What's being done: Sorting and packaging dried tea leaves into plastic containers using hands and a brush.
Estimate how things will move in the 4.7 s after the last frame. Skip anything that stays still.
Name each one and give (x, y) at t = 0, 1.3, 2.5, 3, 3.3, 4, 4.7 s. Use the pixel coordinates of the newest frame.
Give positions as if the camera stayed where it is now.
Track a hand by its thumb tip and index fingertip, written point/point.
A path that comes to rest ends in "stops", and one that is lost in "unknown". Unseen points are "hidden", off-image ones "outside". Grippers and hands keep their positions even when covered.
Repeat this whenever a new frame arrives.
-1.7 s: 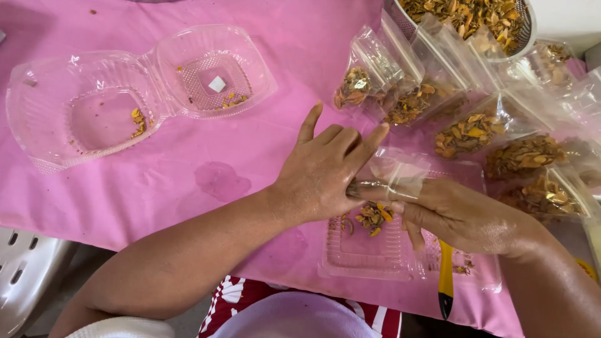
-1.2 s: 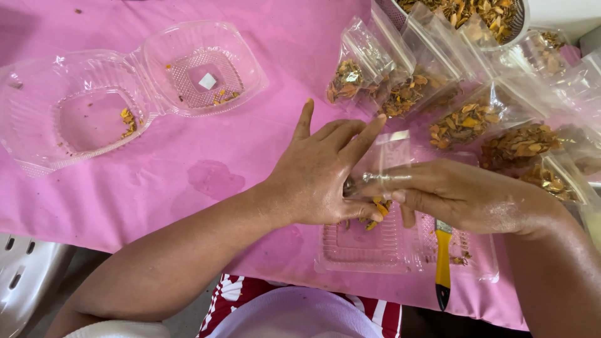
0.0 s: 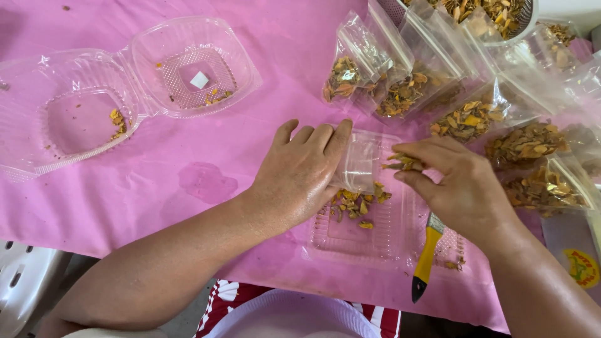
small clear zip bag: (351, 162) (361, 155) (343, 139) (356, 157) (358, 160) (330, 128) (341, 134)
left hand: (338, 181)/(348, 121) (359, 182)/(355, 109) (319, 151)/(340, 87) (336, 181)/(344, 121) (336, 170)/(347, 117) (346, 141)/(353, 79) (334, 158)/(340, 81)
right hand: (396, 177)/(394, 147) (390, 162)/(378, 147) (378, 191)/(362, 187) (381, 162)/(376, 145) (373, 161)/(384, 146) (411, 156)/(413, 136) (345, 198)/(331, 176)

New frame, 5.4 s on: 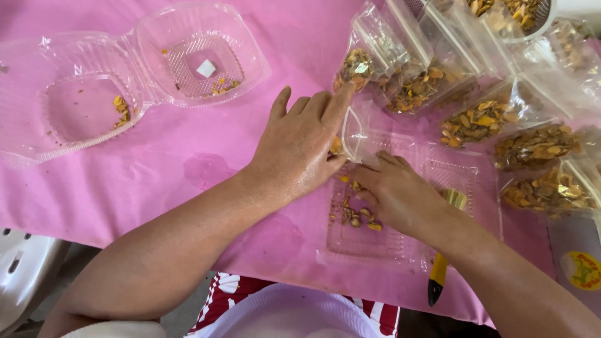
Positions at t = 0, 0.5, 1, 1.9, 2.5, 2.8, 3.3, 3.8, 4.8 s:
small clear zip bag: (351, 134) (356, 140) (358, 139) (359, 144) (354, 142) (358, 146) (366, 147) (367, 144) (367, 140)
left hand: (342, 162)/(351, 85) (341, 164)/(353, 87) (338, 155)/(352, 86) (337, 165)/(352, 95) (337, 163)/(348, 93) (354, 177)/(357, 101) (372, 177)/(362, 107) (379, 179)/(369, 97) (370, 176)/(362, 88)
right hand: (355, 195)/(341, 175) (350, 239)/(333, 198) (362, 209)/(356, 177) (361, 220)/(352, 171) (348, 209)/(338, 199) (417, 144)/(419, 131) (392, 147)/(390, 127) (436, 132)/(425, 129) (364, 219)/(349, 222)

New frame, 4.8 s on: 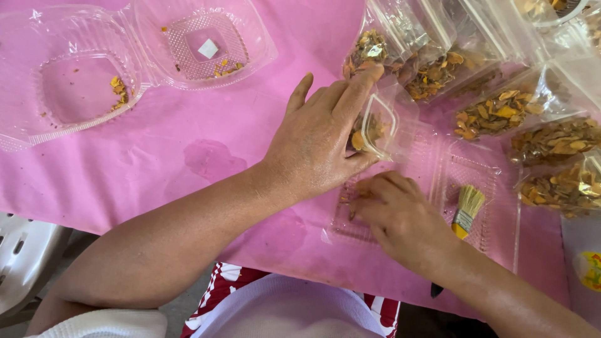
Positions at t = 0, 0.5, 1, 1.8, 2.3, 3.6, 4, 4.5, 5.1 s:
small clear zip bag: (377, 129) (378, 130) (376, 135) (381, 150) (383, 144) (522, 183) (518, 145) (465, 151) (480, 147)
left hand: (379, 166)/(375, 71) (371, 161)/(375, 74) (370, 154)/(378, 75) (379, 166)/(387, 100) (396, 173)/(381, 88) (549, 161)/(543, 126) (493, 126)/(502, 127) (501, 123)/(503, 126) (498, 123)/(512, 112)
right hand: (370, 211)/(354, 214) (361, 228)/(359, 199) (379, 220)/(363, 229) (405, 147)/(400, 145) (456, 147)/(430, 143) outside/(580, 198) (564, 140)/(579, 127) (490, 175)/(492, 142) (495, 184)/(473, 142)

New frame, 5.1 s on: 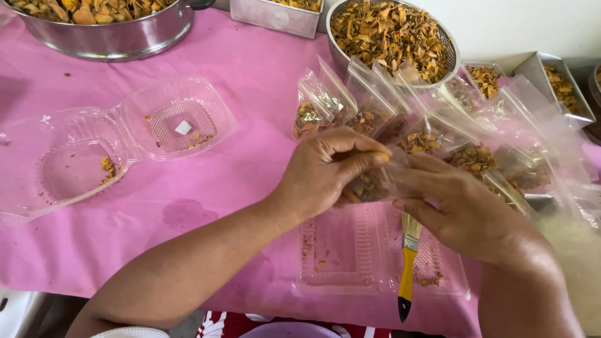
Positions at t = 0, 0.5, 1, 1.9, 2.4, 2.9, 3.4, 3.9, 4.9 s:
small clear zip bag: (377, 178) (377, 173) (386, 190) (385, 186) (387, 183) (388, 179) (384, 156) (384, 140) (296, 101)
left hand: (379, 161)/(385, 153) (377, 154)/(381, 148) (381, 171)/(386, 168) (375, 169)/(375, 169) (374, 165)/(374, 163) (372, 158)/(373, 161) (360, 145)/(376, 146) (349, 138)/(349, 165) (269, 106)/(281, 89)
right hand: (398, 205)/(377, 176) (402, 182)/(402, 174) (410, 179)/(428, 151) (414, 173)/(438, 151) (415, 172)/(418, 173) (419, 172)/(424, 174) (456, 162)/(444, 149) (402, 183)/(404, 185) (447, 196)/(438, 173)

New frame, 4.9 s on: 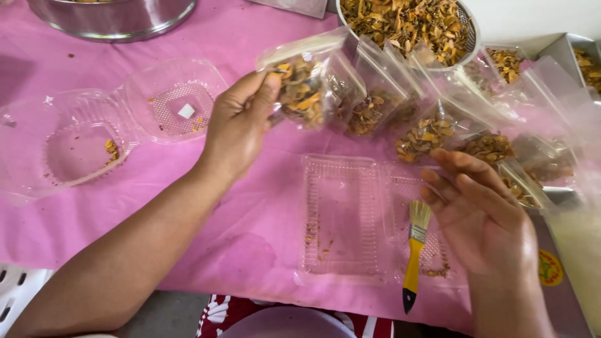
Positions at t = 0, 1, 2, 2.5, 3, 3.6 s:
clear rectangular clamshell tray: (383, 222) (383, 222) (383, 222) (335, 228) (350, 221) (302, 208)
yellow-handled brush: (415, 254) (415, 254) (408, 250) (427, 269) (462, 283) (489, 264)
left hand: (273, 85)/(287, 67) (288, 82)/(279, 75) (329, 192)/(340, 193) (348, 311)/(361, 263) (341, 286)/(356, 274) (290, 260)/(306, 261)
right hand: (462, 184)/(453, 159) (486, 238)/(479, 226) (377, 306)/(385, 263) (432, 304)/(431, 279) (483, 310)/(477, 283) (547, 297)/(517, 272)

